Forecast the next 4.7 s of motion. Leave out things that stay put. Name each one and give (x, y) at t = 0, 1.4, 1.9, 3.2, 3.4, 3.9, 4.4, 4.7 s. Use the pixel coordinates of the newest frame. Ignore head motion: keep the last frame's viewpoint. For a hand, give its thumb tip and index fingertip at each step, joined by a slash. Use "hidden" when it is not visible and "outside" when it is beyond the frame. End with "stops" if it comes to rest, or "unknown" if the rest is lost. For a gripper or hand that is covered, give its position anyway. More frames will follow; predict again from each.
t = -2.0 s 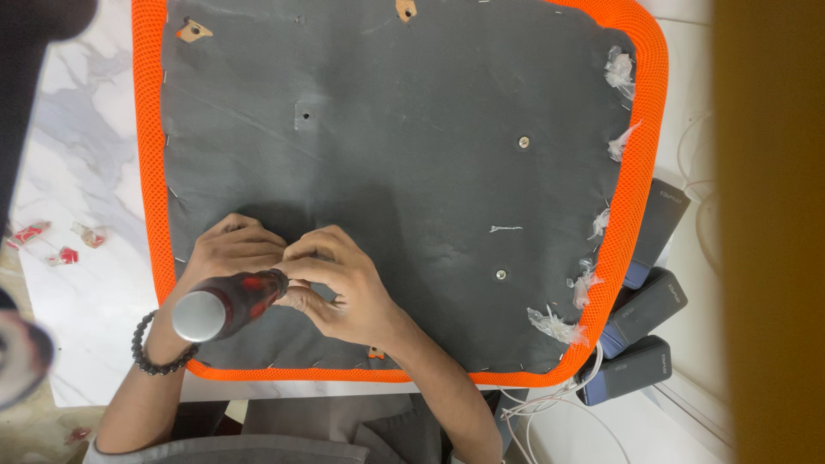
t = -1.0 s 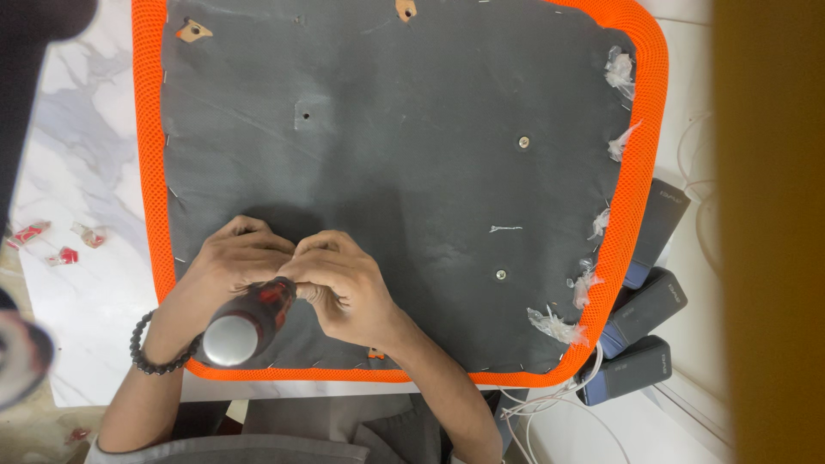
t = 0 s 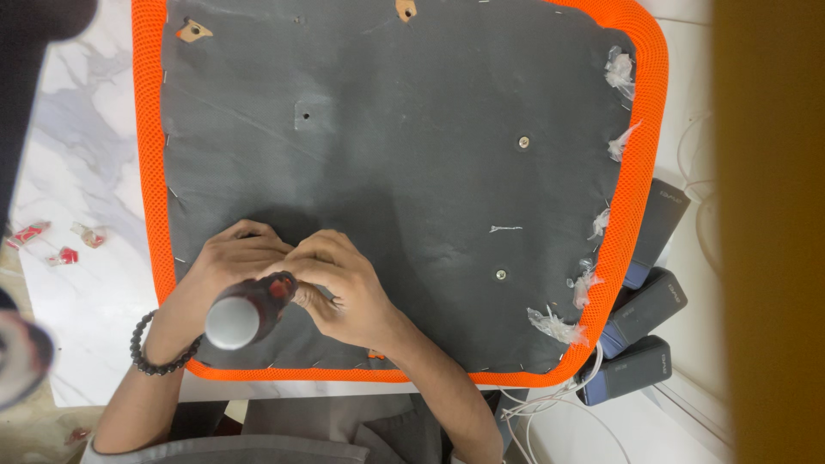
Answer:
red and black screwdriver: (264, 299) (260, 317) (274, 323) (272, 320) (278, 335) (263, 313) (299, 322) (285, 328)
right hand: (280, 290)/(277, 275) (283, 289)/(277, 279) (307, 279)/(287, 289) (291, 290)/(292, 280) (297, 283)/(287, 291) (289, 303)/(269, 279) (307, 300)/(284, 290) (306, 318)/(273, 302)

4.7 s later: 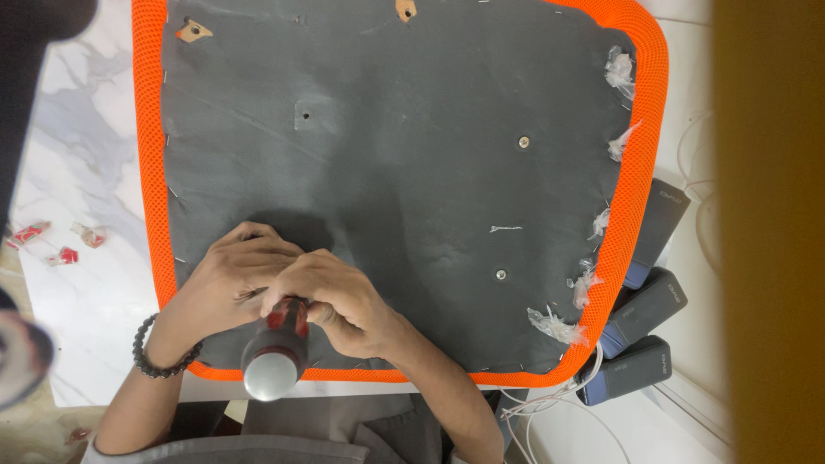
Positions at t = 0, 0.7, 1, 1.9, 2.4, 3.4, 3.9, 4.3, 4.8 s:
red and black screwdriver: (284, 329) (291, 324) (283, 322) (261, 343) (257, 359) (189, 150) (245, 137) (247, 85) (259, 152)
left hand: (298, 294)/(301, 277) (299, 294)/(292, 279) (293, 285)/(289, 276) (293, 290)/(288, 282) (298, 298)/(291, 277) (236, 234)/(239, 236) (226, 215)/(233, 220) (206, 154)/(205, 170) (212, 208)/(205, 215)
right hand: (305, 318)/(272, 302) (300, 307)/(291, 281) (301, 314)/(280, 289) (276, 304)/(275, 293) (296, 292)/(275, 307) (270, 293)/(290, 269) (302, 260)/(293, 242) (288, 235)/(295, 225) (307, 255)/(310, 242)

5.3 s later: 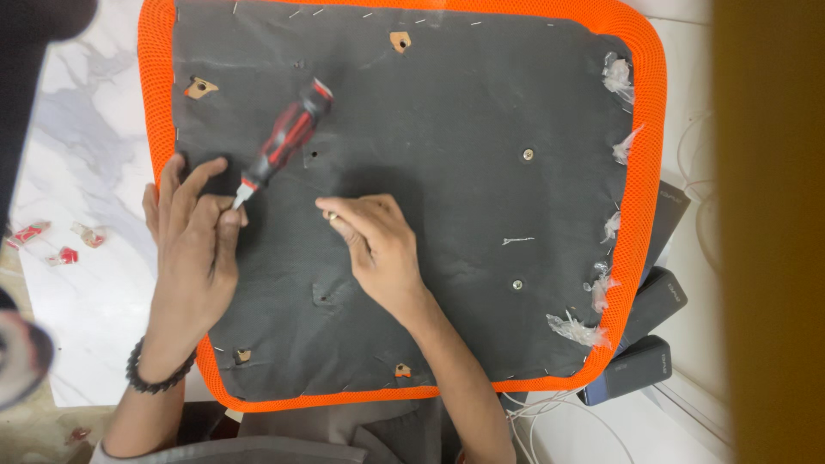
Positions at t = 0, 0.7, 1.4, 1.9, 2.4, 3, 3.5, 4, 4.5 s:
red and black screwdriver: (280, 147) (311, 95) (317, 92) (318, 96) (317, 95) (313, 93) (319, 97) (318, 104) (315, 123)
brass screw: (331, 218) hidden hidden (310, 152) (309, 152) (310, 152) (310, 152) (311, 156) (311, 170)
left hand: (236, 212)/(237, 218) (265, 132)/(257, 115) (270, 132)/(263, 118) (266, 130)/(267, 121) (267, 133)/(266, 124) (271, 127)/(264, 123) (276, 130)/(268, 128) (281, 136)/(276, 130) (285, 157)/(281, 151)
right hand: (330, 218)/(321, 202) (305, 154)/(300, 129) (295, 160)/(302, 136) (292, 162)/(312, 137) (292, 163)/(308, 137) (290, 155)/(306, 144) (295, 159)/(313, 145) (298, 162)/(306, 143) (306, 172)/(310, 164)

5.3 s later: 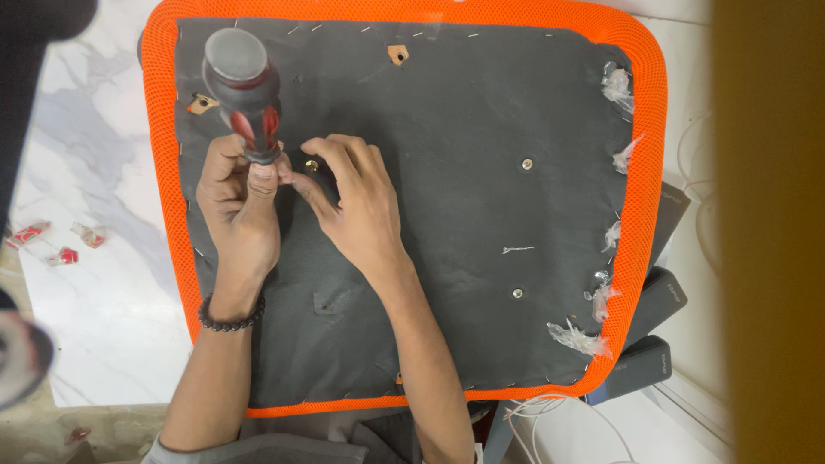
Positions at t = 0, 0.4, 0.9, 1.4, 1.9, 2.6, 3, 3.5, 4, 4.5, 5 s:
red and black screwdriver: (255, 122) (248, 161) (319, 201) (347, 176) (294, 154) (249, 202) (274, 192) (281, 174) (294, 190) (301, 187) (307, 198)
left hand: (269, 162)/(274, 153) (297, 189)/(300, 171) (296, 172)/(304, 148) (309, 180)/(311, 155) (306, 171)/(300, 168) (308, 184)/(306, 168) (309, 184)/(302, 170) (311, 178)/(304, 168) (318, 182)/(311, 160) (318, 182)/(312, 158) (321, 184)/(318, 162)
right hand: (296, 177)/(309, 149) (287, 192)/(284, 168) (317, 185)/(316, 164) (323, 175)/(322, 170) (309, 170)/(306, 161) (293, 179)/(296, 166) (295, 176)/(301, 165) (300, 178)/(299, 160) (317, 168)/(310, 162) (310, 177)/(303, 164) (302, 179)/(303, 169)

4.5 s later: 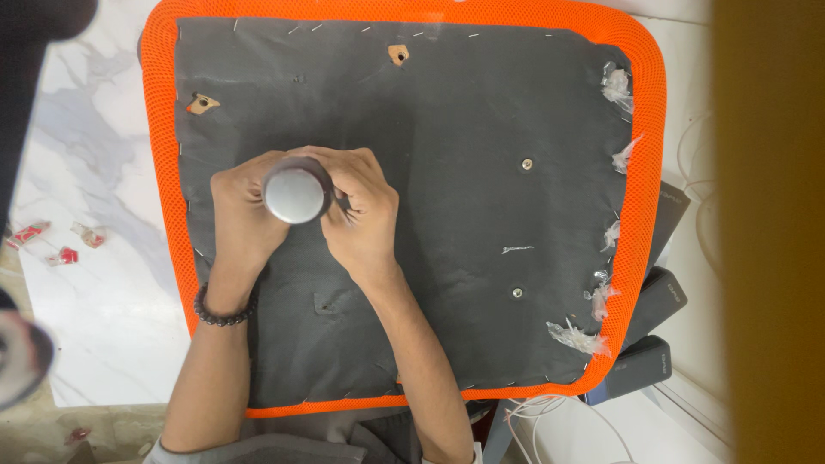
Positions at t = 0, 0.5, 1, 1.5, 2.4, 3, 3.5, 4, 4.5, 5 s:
red and black screwdriver: (300, 184) (307, 196) (306, 187) (294, 190) (335, 184) (291, 202) (316, 183) (290, 185) (295, 175) (398, 135)
left hand: (318, 180)/(312, 155) (321, 182)/(317, 159) (319, 176)/(313, 157) (314, 177)/(311, 160) (310, 170)/(321, 157) (319, 183)/(316, 164) (308, 175)/(316, 157) (316, 175)/(306, 157) (305, 173)/(305, 153) (314, 181)/(296, 144)
right hand: (310, 175)/(303, 162) (302, 177)/(303, 167) (309, 174)/(308, 165) (309, 172)/(305, 162) (307, 176)/(312, 165) (306, 175)/(308, 167) (313, 172)/(312, 161) (310, 170)/(310, 162) (310, 170)/(314, 164) (342, 167)/(341, 161)

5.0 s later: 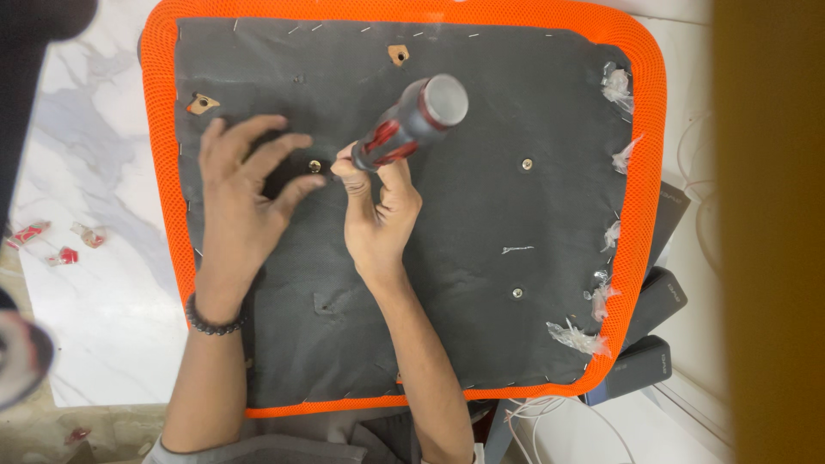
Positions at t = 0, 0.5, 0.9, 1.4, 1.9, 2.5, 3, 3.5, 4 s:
red and black screwdriver: (397, 134) (395, 86) (375, 85) (459, 127) (396, 200) (430, 261) (423, 278) (416, 307) (430, 293)
orange-edged gray chair seat: (402, 211) (404, 213) (370, 189) (276, 182) (259, 182) stops
left hand: (313, 180)/(295, 143) (220, 184)/(206, 162) (161, 147)/(155, 127) (84, 119)/(87, 94) (304, 218)/(297, 177) (394, 277)/(400, 272) (385, 274)/(389, 274) (397, 288)/(391, 274) (397, 276)/(389, 275)
right hand: (342, 166)/(340, 161) (360, 146)/(352, 153) (352, 146)/(344, 156) (430, 190)/(420, 191) (403, 254)/(403, 204) (409, 284)/(395, 266) (400, 300)/(390, 268) (422, 301)/(387, 292) (410, 301)/(413, 273)

